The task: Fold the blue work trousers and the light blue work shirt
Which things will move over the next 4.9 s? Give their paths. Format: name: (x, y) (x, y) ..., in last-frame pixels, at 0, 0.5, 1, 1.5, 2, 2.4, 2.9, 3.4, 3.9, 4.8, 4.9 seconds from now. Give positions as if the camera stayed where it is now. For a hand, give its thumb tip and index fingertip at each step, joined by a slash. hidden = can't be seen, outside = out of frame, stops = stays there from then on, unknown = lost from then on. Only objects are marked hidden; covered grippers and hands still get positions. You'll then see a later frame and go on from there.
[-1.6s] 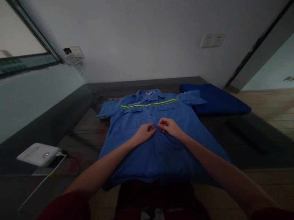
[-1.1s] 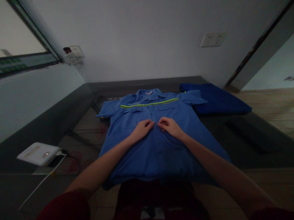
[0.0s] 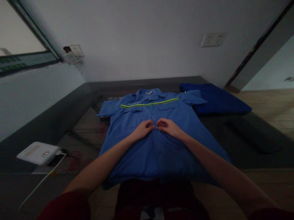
left hand: (156, 127)/(151, 129) (155, 128)/(151, 131) (130, 126)/(130, 118) (131, 117)/(131, 110) (131, 113)/(132, 107) (137, 120)/(139, 118) (149, 140)/(150, 139) (151, 141)/(151, 139) (153, 139)/(153, 138) (155, 135)/(155, 136) (156, 136)/(155, 136)
right hand: (157, 129)/(157, 126) (160, 125)/(158, 125) (177, 123)/(176, 116) (175, 114)/(173, 109) (173, 110)/(172, 105) (175, 116)/(172, 112) (153, 149)/(155, 147) (159, 144)/(156, 140) (162, 139)/(159, 137) (161, 134)/(158, 131) (161, 134)/(158, 132)

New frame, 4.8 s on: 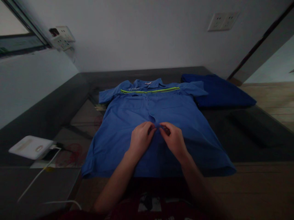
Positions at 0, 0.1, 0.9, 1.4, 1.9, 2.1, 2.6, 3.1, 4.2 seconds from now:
right hand: (161, 128)/(158, 125) (161, 128)/(157, 126) (160, 127)/(156, 127) (158, 129)/(155, 131) (157, 128)/(155, 132) (156, 128)/(155, 132) (157, 128)/(155, 131) (157, 128)/(154, 130) (156, 126)/(156, 130)

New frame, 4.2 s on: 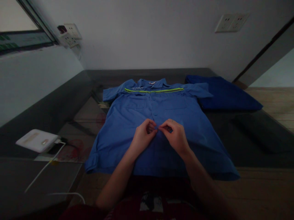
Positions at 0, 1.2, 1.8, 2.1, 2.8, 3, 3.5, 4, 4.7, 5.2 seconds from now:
left hand: (156, 130)/(156, 127) (158, 130)/(157, 132) (156, 128)/(156, 131) (157, 130)/(157, 132) (158, 130)/(155, 135) (159, 131)/(154, 135) (159, 131)/(155, 135) (158, 129)/(155, 133) (157, 128)/(157, 130) (158, 130)/(156, 135)

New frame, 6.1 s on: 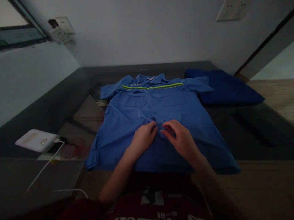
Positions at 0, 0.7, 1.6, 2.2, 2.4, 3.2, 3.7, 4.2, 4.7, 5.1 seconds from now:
left hand: (157, 128)/(157, 130) (154, 140)/(155, 143) (161, 156)/(159, 153) (161, 150)/(161, 154) (161, 146)/(161, 148) (162, 146)/(161, 148) (162, 147)/(161, 149) (160, 145)/(160, 147) (160, 148)/(162, 149) (158, 148)/(161, 148)
right hand: (162, 131)/(161, 129) (163, 155)/(162, 155) (175, 139)/(174, 142) (167, 151)/(167, 150) (169, 145)/(169, 146) (169, 145)/(166, 144) (170, 145)/(164, 145) (169, 147)/(162, 145) (167, 144)/(165, 145) (166, 147)/(164, 147)

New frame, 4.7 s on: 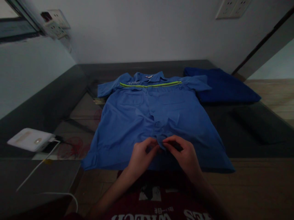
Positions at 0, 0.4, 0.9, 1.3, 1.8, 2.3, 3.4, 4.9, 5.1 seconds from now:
left hand: (158, 146)/(160, 147) (156, 146)/(159, 146) (159, 146)/(159, 149) (158, 145)/(158, 149) (157, 143)/(154, 152) (157, 139)/(153, 147) (158, 143)/(157, 148) (156, 142)/(156, 143) (156, 142)/(156, 144)
right hand: (165, 143)/(163, 144) (164, 146)/(162, 146) (162, 146)/(162, 147) (163, 146)/(161, 151) (161, 147)/(160, 153) (159, 147)/(155, 143) (163, 143)/(161, 146) (164, 140)/(162, 140) (165, 140)/(166, 141)

